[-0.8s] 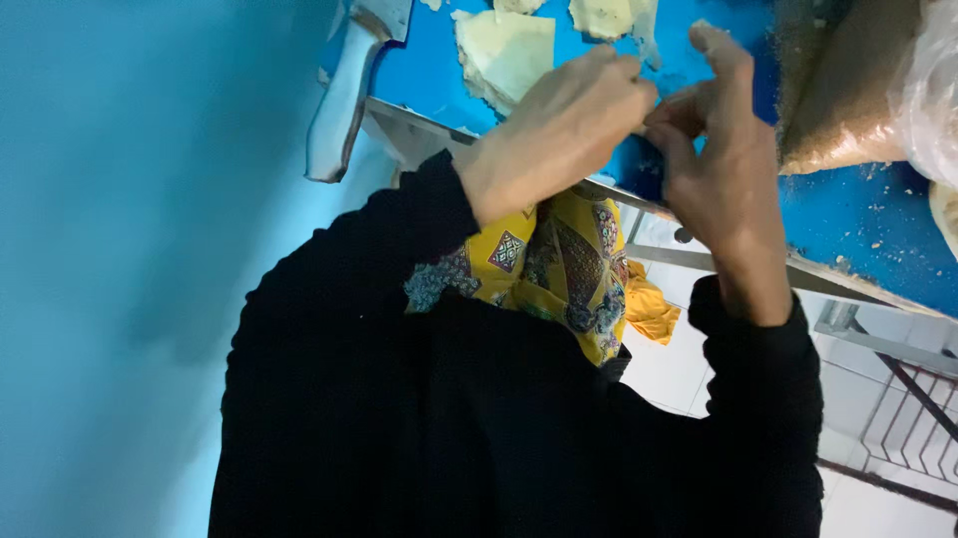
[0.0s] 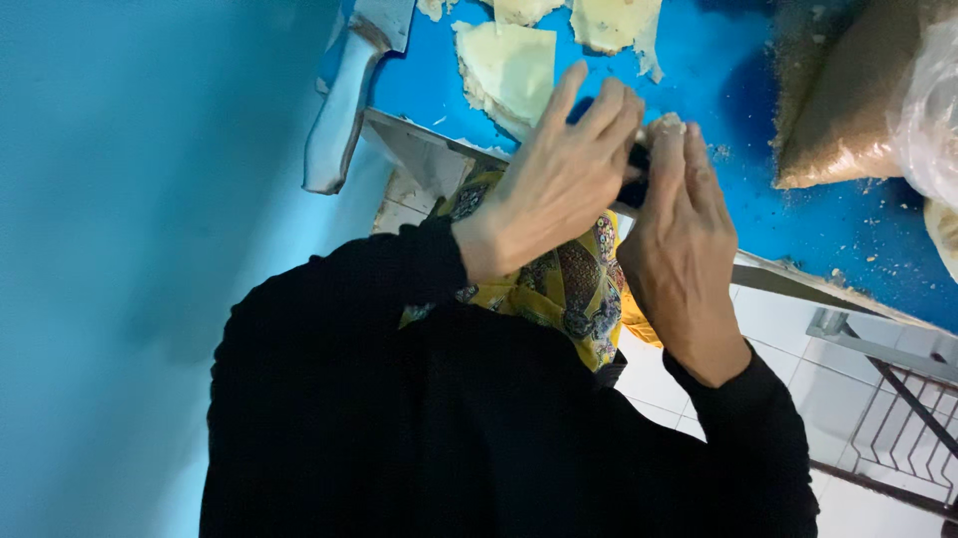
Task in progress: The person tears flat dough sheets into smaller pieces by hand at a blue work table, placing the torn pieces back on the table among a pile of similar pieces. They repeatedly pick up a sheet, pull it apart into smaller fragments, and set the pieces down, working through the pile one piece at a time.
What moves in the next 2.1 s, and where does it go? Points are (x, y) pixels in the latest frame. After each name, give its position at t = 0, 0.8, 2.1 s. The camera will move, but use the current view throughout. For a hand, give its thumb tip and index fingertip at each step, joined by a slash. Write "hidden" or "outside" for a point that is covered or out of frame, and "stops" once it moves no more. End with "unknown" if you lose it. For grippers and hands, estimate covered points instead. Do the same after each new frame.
flat pale dough sheet: (506, 70) (517, 72) (624, 118)
left hand: (623, 165)/(613, 116) (481, 55)/(507, 7) (598, 167)/(620, 147)
right hand: (657, 171)/(671, 110) (614, 83)/outside (667, 131)/(686, 64)

